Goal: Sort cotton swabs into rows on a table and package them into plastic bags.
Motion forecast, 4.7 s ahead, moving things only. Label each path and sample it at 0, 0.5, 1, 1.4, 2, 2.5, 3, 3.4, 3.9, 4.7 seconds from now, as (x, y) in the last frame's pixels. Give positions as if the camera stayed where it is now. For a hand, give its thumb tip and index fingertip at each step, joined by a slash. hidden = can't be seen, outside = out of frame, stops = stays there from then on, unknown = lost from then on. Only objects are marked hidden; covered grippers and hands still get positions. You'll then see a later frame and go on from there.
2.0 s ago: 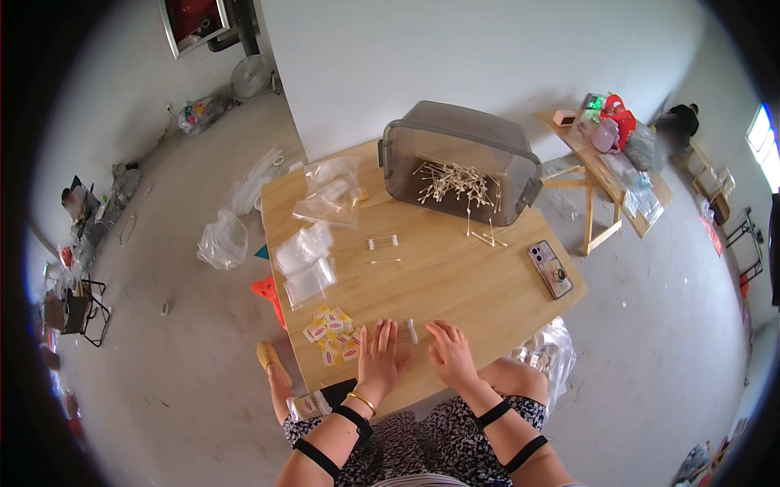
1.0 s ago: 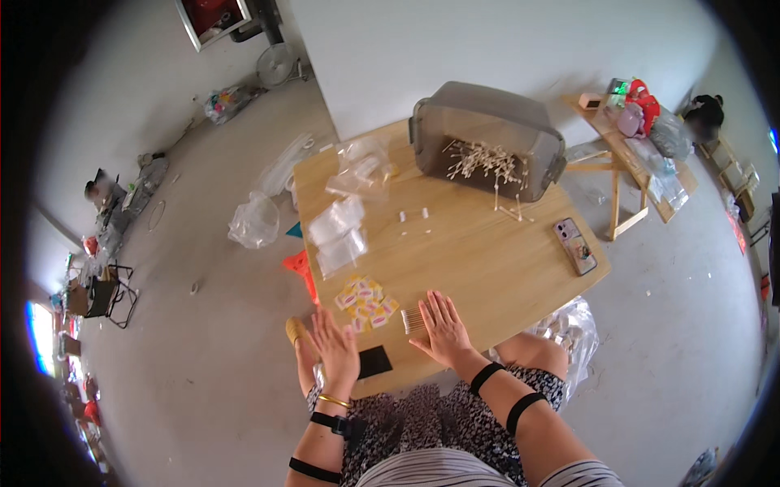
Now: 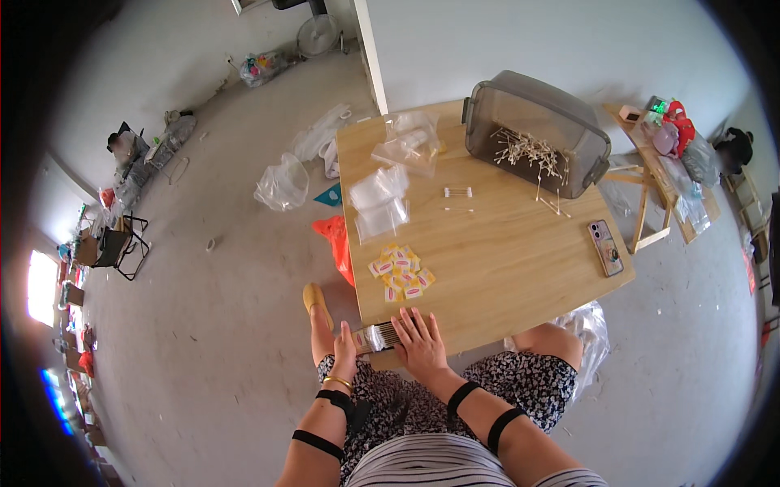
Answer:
row of cotton swabs: (389, 335) (388, 335) (387, 335) (387, 335) (427, 321) (488, 256) stops
small labeled bag of swabs: (367, 340) (367, 340) (364, 341) (362, 339) (366, 338) (369, 337) (367, 338) (365, 340) (359, 337) (331, 381)
left hand: (343, 321)/(355, 331) (346, 324)/(363, 329) (343, 323)/(358, 329) (355, 332)/(339, 321) (397, 343)/(375, 315) (356, 329)/(342, 318) (362, 332)/(364, 332) (367, 333)/(366, 332) (363, 331)/(362, 330) (356, 385)/(351, 367)

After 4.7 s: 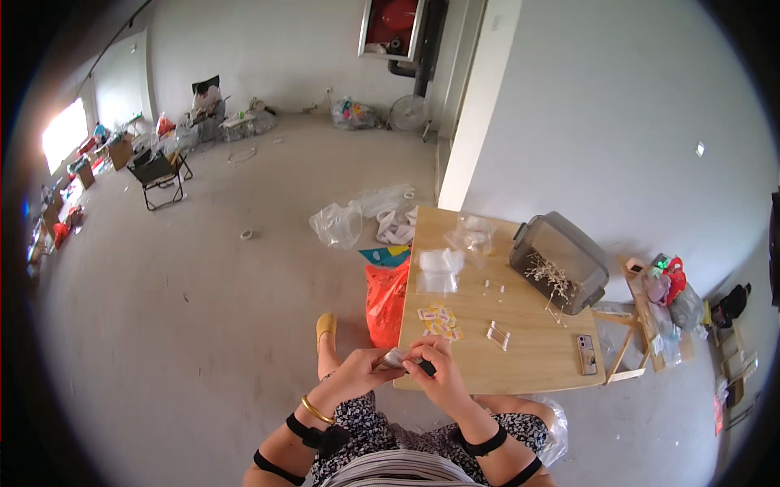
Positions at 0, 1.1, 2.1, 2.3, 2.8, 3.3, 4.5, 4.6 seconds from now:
small labeled bag of swabs: (395, 359) (450, 399) (458, 395) (456, 394) (465, 392) (471, 389) (460, 386) (462, 389)
left hand: (401, 375)/(398, 363) (454, 405)/(468, 385) (460, 411)/(461, 398) (463, 413)/(462, 396) (458, 386)/(461, 376) (467, 373)/(468, 364) (454, 375)/(451, 371) (459, 378)/(456, 374)
right hand: (405, 365)/(406, 357) (476, 408)/(479, 402) (477, 399)/(474, 389) (478, 395)/(474, 390) (483, 384)/(481, 380) (490, 375)/(489, 368) (474, 378)/(472, 372) (474, 380)/(472, 373)

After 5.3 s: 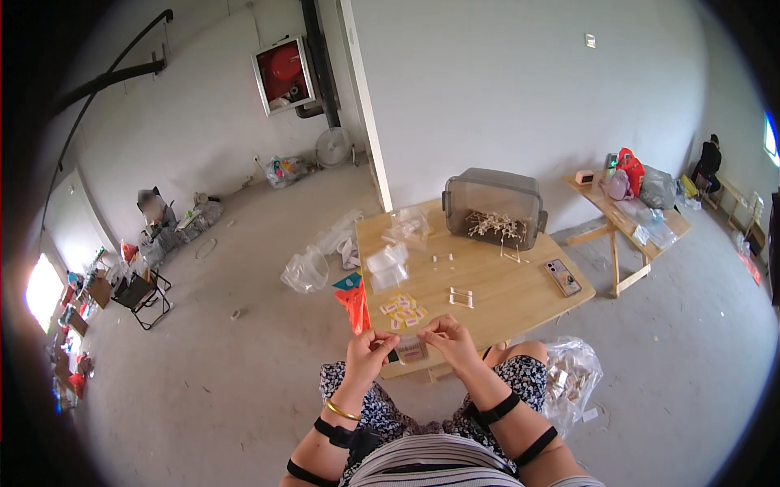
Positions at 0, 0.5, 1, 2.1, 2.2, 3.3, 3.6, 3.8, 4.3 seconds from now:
small labeled bag of swabs: (411, 348) (410, 348) (421, 355) (425, 353) (424, 352) (488, 329) (623, 362) (613, 401) (567, 381)
left hand: (397, 338)/(393, 342) (407, 337)/(400, 340) (418, 349)/(410, 351) (432, 367)/(428, 363) (432, 367)/(428, 363) (433, 346)/(438, 327) (407, 343)/(414, 326) (406, 342)/(411, 326) (421, 347)/(423, 333)
right hand: (420, 333)/(422, 334) (420, 334)/(425, 336) (422, 349)/(430, 353) (432, 340)/(430, 342) (432, 339)/(431, 342) (510, 336)/(511, 331) (621, 364)/(621, 367) (618, 393)/(617, 396) (581, 391)/(581, 392)

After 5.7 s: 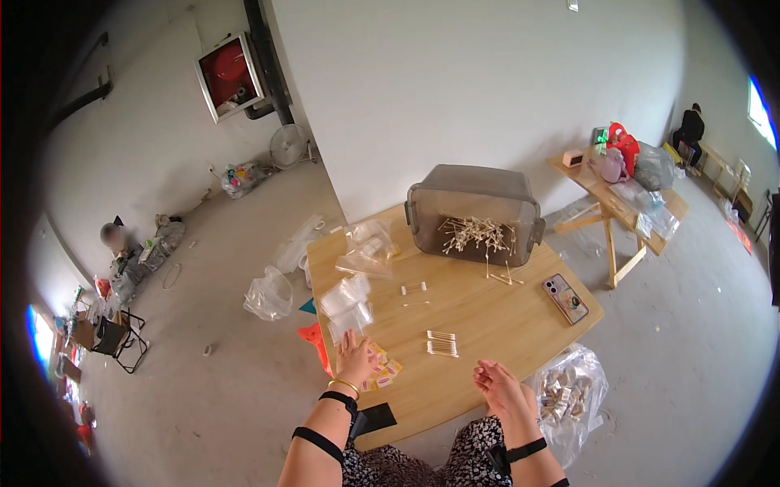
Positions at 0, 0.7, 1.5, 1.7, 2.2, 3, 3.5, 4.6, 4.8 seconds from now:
small empty clear plastic bag: hidden (342, 330) (347, 325) (349, 328) (346, 330) (403, 405) (403, 433) hidden hidden
left hand: (379, 358)/(369, 339) (370, 354)/(357, 339) (374, 348)/(364, 334) (377, 354)/(369, 341) (372, 351)/(361, 338) (405, 441)/(409, 421) (406, 452)/(398, 446) outside/(388, 439) (406, 486)/(389, 456)
right hand: (488, 363)/(481, 364) (483, 367)/(477, 368) (475, 374)/(471, 376) (474, 375)/(469, 376) (475, 378)/(469, 380) (422, 403)/(419, 408) (404, 434)/(416, 434) (392, 469)/(404, 456) (392, 459)/(403, 452)

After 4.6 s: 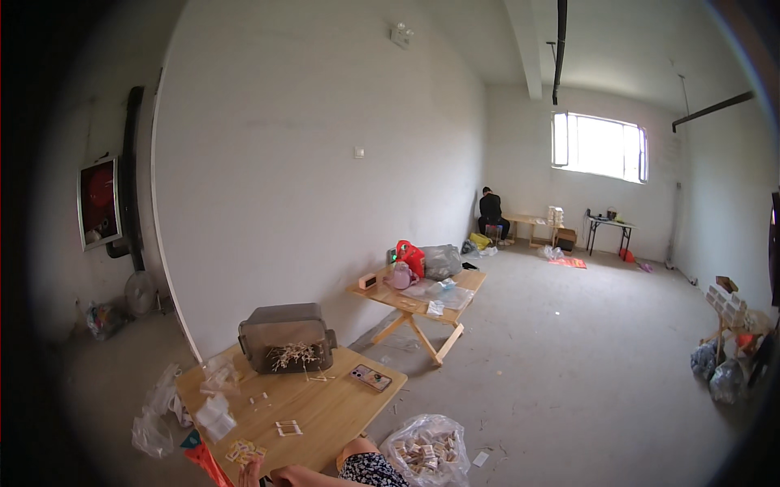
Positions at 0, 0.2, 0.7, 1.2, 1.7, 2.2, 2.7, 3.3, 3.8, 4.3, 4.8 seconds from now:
left hand: outside/(258, 462) outside/(267, 480) outside/(265, 486) outside outside outside outside outside outside outside outside
right hand: outside outside/(280, 485) outside outside outside outside outside outside outside outside outside

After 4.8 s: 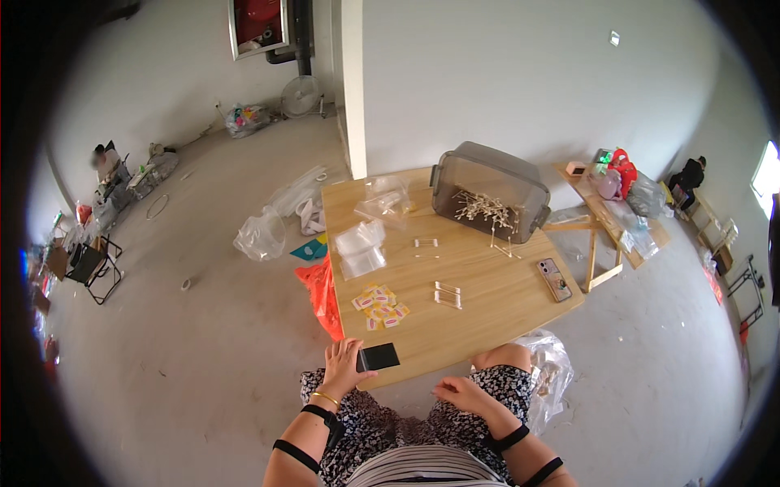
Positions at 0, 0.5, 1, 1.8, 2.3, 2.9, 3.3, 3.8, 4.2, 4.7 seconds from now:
row of cotton swabs: (448, 295) (448, 295) (448, 295) (433, 330) (429, 336) (423, 337) stops
single cotton swab: (427, 257) (427, 257) (427, 257) (427, 257) (427, 257) (427, 257) (427, 257) (427, 257) (427, 257) (430, 284)
left hand: (375, 374)/(363, 345) (423, 362)/(416, 340) (450, 322)/(442, 294) (435, 353)/(425, 320) (431, 359)/(417, 328) (426, 356)/(405, 327) (424, 355)/(404, 326) (378, 335)/(370, 315) (414, 282)/(413, 266) (418, 289)/(419, 286)
right hand: (433, 391)/(436, 392) (455, 336)/(457, 339) (463, 310)/(464, 306) (470, 321)/(469, 318) (451, 344)/(455, 335) unknown

